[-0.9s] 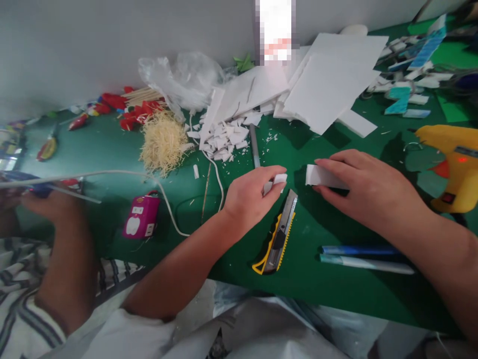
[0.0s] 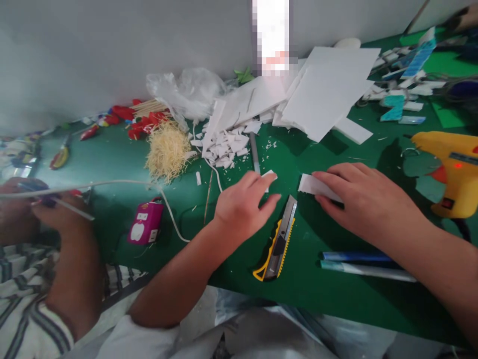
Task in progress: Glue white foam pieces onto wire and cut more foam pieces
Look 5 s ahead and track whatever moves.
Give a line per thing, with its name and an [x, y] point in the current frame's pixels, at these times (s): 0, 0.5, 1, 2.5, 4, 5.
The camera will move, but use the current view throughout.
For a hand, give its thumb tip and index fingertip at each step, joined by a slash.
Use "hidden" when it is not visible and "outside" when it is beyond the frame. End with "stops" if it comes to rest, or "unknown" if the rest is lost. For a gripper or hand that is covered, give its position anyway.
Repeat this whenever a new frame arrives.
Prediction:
yellow utility knife: [279, 242] [271, 213] [279, 203] hidden hidden [283, 212]
white foam strip: [320, 187] [319, 188] [308, 194] stops
left hand: [274, 199]/[275, 179] [272, 223]/[279, 189] [273, 213]/[281, 192] [278, 222]/[291, 193] [277, 224]/[289, 194] [267, 246]/[282, 218]
right hand: [319, 191]/[311, 179] [325, 192]/[319, 184] [312, 199]/[307, 191] [308, 199]/[305, 190] stops

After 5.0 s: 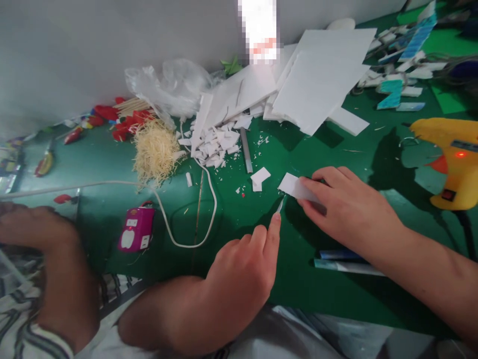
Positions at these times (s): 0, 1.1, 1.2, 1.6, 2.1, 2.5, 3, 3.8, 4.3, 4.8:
yellow utility knife: [277, 212] [282, 264] [282, 264] [282, 264] [282, 264] [282, 264] [270, 238] [265, 225] [272, 215] [279, 215]
white foam strip: [301, 189] [301, 199] [301, 199] [301, 198] [307, 190] stops
small white foam piece: hidden [278, 197] [276, 198] [278, 198] [254, 175] [260, 177] stops
left hand: [262, 248]/[276, 218] [290, 192]/[280, 198] [291, 195]/[278, 200] [292, 199]/[277, 199] [257, 177]/[259, 166] [275, 196]/[275, 193] [324, 288]/[299, 259] [283, 262]/[292, 230] [268, 245]/[295, 208] [276, 239]/[299, 205]
right hand: [304, 194]/[302, 188] [306, 205]/[288, 171] [306, 204]/[288, 172] [300, 203]/[284, 175] [306, 194]/[289, 168] [310, 198]/[300, 180] [311, 193]/[309, 184] [311, 191]/[314, 183] [307, 194]/[308, 183] [307, 195]/[307, 187]

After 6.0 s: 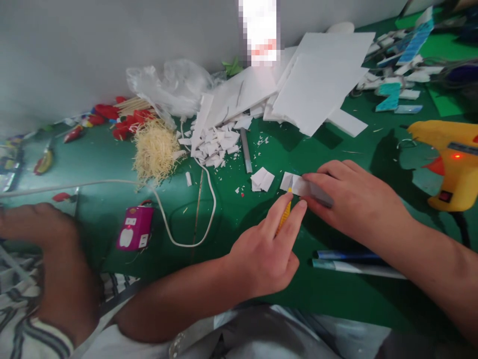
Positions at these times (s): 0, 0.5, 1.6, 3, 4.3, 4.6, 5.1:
yellow utility knife: [284, 215] [284, 212] [281, 204] [284, 201] [281, 226] [276, 250] [276, 250]
white foam strip: [306, 188] [306, 188] [305, 187] [305, 188] [304, 187] [300, 186] [297, 194]
left hand: [281, 241]/[302, 204] [278, 242]/[302, 202] [277, 227]/[291, 194] [276, 227]/[284, 191] [283, 265]/[289, 227] [278, 203]/[267, 200] [283, 190]/[276, 194]
right hand: [306, 193]/[305, 187] [306, 193]/[305, 186] [306, 191]/[307, 187] [306, 190]/[306, 189] [306, 189]/[307, 189] [304, 191]/[299, 179] [300, 200]/[291, 182]

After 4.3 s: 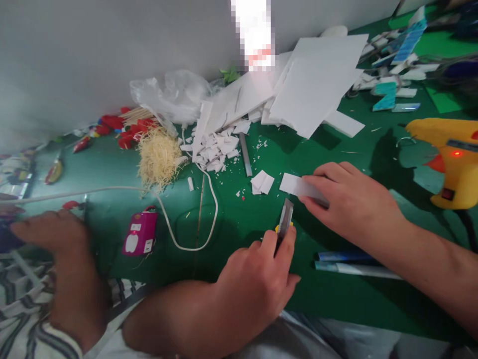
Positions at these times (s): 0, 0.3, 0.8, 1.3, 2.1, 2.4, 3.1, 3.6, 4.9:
yellow utility knife: [282, 228] [277, 253] [277, 253] [277, 253] [277, 253] [277, 253] [283, 230] [266, 218] [277, 209]
white foam strip: [304, 188] [299, 188] [295, 196] [295, 197] [310, 178] [312, 178] [321, 178] [315, 183] [315, 184]
small white foam piece: hidden hidden [274, 196] [275, 198] [249, 179] [256, 178] stops
left hand: [285, 268]/[290, 229] [277, 206]/[266, 203] [281, 193]/[275, 196] [285, 193]/[278, 197] [253, 180]/[249, 178] [255, 179]/[260, 166] [268, 247]/[269, 239] [261, 227]/[272, 202] [277, 219]/[282, 192]
right hand: [306, 191]/[307, 191] [303, 193]/[298, 181] [299, 202]/[290, 185] [302, 204]/[281, 184] [308, 188]/[297, 169] [308, 186]/[298, 169] [316, 184]/[316, 163] [311, 187]/[307, 173] [311, 187]/[315, 175]

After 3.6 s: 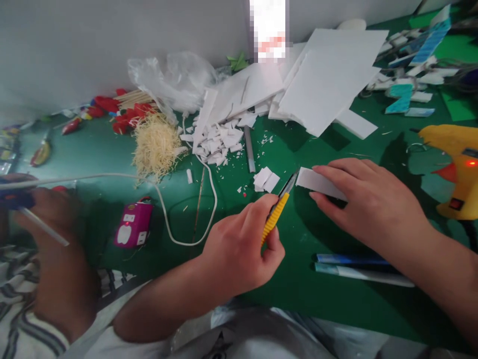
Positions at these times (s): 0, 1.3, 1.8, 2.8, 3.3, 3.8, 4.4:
yellow utility knife: [273, 217] [284, 209] [286, 203] [289, 204] stops
left hand: [265, 226]/[279, 201] [281, 219]/[288, 191] [275, 221]/[288, 194] [289, 217]/[299, 193] stops
right hand: [317, 188]/[313, 172] [317, 188]/[321, 175] [329, 190]/[311, 172] [317, 191]/[319, 188] stops

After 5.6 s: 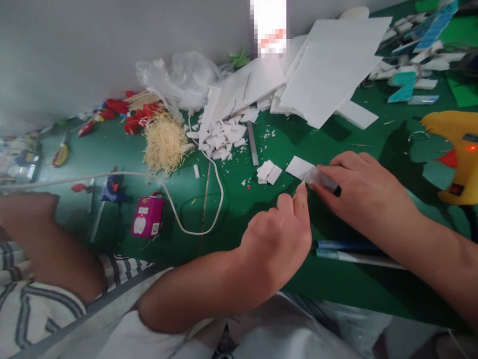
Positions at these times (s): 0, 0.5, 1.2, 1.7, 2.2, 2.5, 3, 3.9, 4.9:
yellow utility knife: [296, 199] [282, 216] [277, 243] [277, 243] [277, 243] [277, 243] [277, 243] [276, 192] [286, 194]
white foam strip: [314, 176] [313, 174] [306, 183] [309, 194] [311, 193] [338, 164] [346, 161] stops
white foam rectangle: [299, 168] [298, 167] [283, 181] [292, 198] [288, 195] [273, 183] [293, 192] [306, 185] [302, 187]
left hand: [285, 217]/[298, 188] [276, 237]/[292, 211] [289, 179]/[280, 185] [310, 196]/[291, 198] [302, 193]/[280, 196] [284, 181]/[274, 181] [299, 189]/[280, 184] [263, 207]/[274, 188] [278, 211]/[289, 193]
right hand: [315, 180]/[317, 182] [316, 180]/[318, 180] [310, 188]/[304, 173] [307, 205]/[299, 189] [304, 201]/[296, 185] [323, 171]/[316, 151] [302, 192]/[296, 184] [311, 188]/[307, 178] [310, 188]/[307, 182]

